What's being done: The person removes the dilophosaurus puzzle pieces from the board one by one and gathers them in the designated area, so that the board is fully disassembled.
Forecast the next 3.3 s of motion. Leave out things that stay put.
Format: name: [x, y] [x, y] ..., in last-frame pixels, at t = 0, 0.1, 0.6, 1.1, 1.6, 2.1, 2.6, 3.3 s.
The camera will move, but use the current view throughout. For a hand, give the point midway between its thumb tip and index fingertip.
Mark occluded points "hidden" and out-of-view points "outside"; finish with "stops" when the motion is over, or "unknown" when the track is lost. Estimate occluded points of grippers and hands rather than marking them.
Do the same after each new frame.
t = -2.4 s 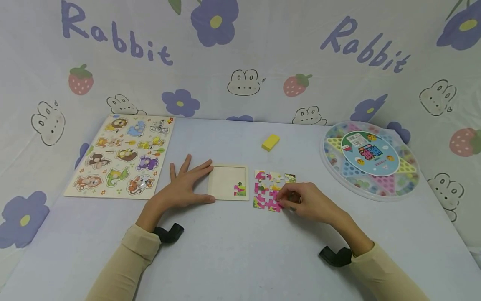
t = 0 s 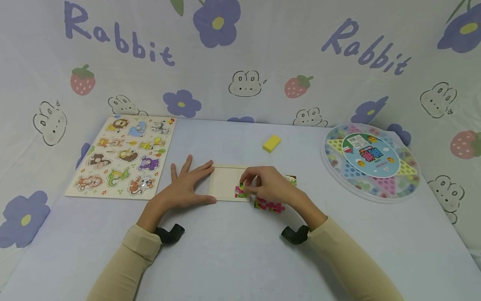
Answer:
pink and green corner puzzle piece: [241, 191] [241, 191] [243, 190] [259, 193] [282, 199] [293, 209] stops
right hand: [247, 185] [247, 185] [249, 183] [264, 185] [286, 192] [295, 200] stops

